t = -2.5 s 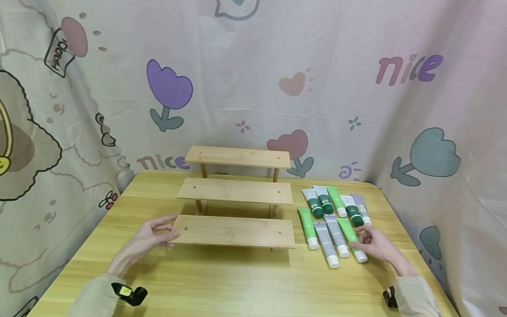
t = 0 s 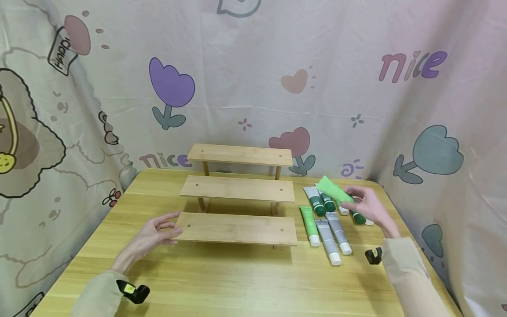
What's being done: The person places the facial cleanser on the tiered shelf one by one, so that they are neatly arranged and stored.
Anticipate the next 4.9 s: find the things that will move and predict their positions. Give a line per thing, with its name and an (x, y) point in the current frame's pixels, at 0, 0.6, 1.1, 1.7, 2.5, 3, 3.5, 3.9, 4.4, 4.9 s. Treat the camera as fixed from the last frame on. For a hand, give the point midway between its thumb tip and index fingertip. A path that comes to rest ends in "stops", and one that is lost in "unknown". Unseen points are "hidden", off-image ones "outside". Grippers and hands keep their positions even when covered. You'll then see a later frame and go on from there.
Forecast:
light green tube with white cap: (336, 193) (315, 161) (296, 141) (267, 128) (238, 129) (227, 131) (220, 132) stops
right hand: (338, 200) (316, 169) (294, 149) (262, 134) (231, 132) (219, 135) (212, 135) (211, 137) stops

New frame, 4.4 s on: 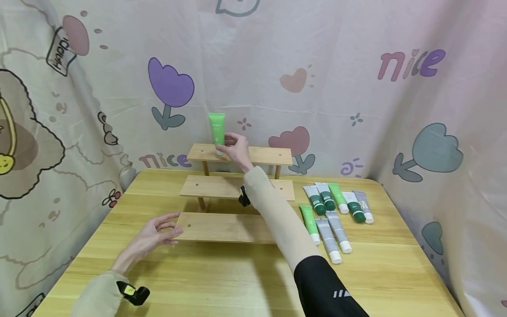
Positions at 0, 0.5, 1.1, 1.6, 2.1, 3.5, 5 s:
right hand: (212, 141) (212, 139) (211, 140) (212, 140) (226, 143) (335, 206) (338, 234)

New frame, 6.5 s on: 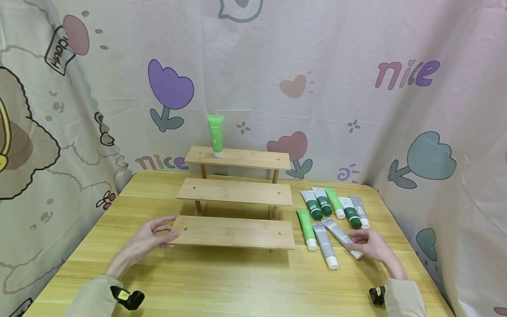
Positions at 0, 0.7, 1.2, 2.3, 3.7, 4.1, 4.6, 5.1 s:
gray tube with white cap: (341, 237) (342, 237) (343, 234) (340, 207) (316, 159) (307, 149) (294, 140) (279, 136)
right hand: (345, 244) (347, 244) (349, 241) (342, 216) (316, 169) (305, 159) (290, 149) (274, 145)

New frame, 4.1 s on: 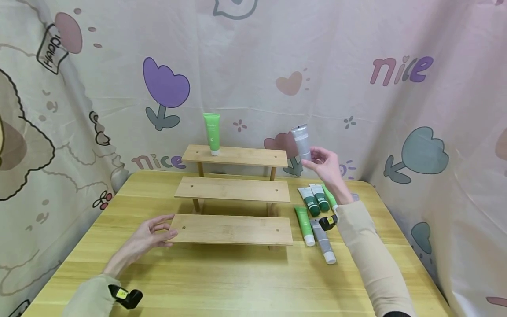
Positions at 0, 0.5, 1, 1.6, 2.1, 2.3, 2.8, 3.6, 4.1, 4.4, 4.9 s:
gray tube with white cap: (303, 146) (290, 137) (275, 133) (264, 131) (254, 131) (249, 132) (245, 133) (241, 136) stops
right hand: (302, 156) (287, 146) (271, 143) (259, 140) (248, 140) (244, 140) (239, 141) (235, 143) stops

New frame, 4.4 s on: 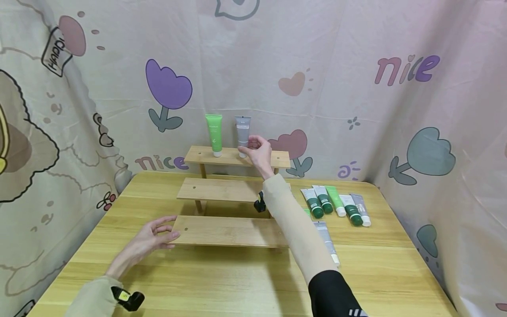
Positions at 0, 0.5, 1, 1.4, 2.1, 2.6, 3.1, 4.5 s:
right hand: (237, 143) (237, 144) (238, 143) (248, 145) (297, 192) (323, 230) (324, 243) (340, 244)

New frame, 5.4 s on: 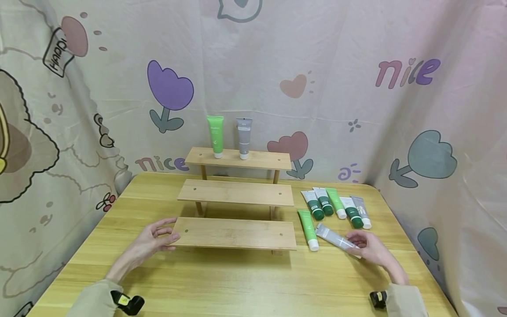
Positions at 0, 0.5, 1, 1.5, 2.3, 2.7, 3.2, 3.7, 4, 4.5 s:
gray tube with white cap: (338, 240) (338, 240) (338, 237) (338, 227) (328, 202) (322, 190) (315, 174) (308, 160) (305, 153) (300, 145)
right hand: (344, 248) (344, 247) (346, 244) (344, 236) (333, 210) (328, 196) (321, 183) (313, 170) (310, 163) (303, 155)

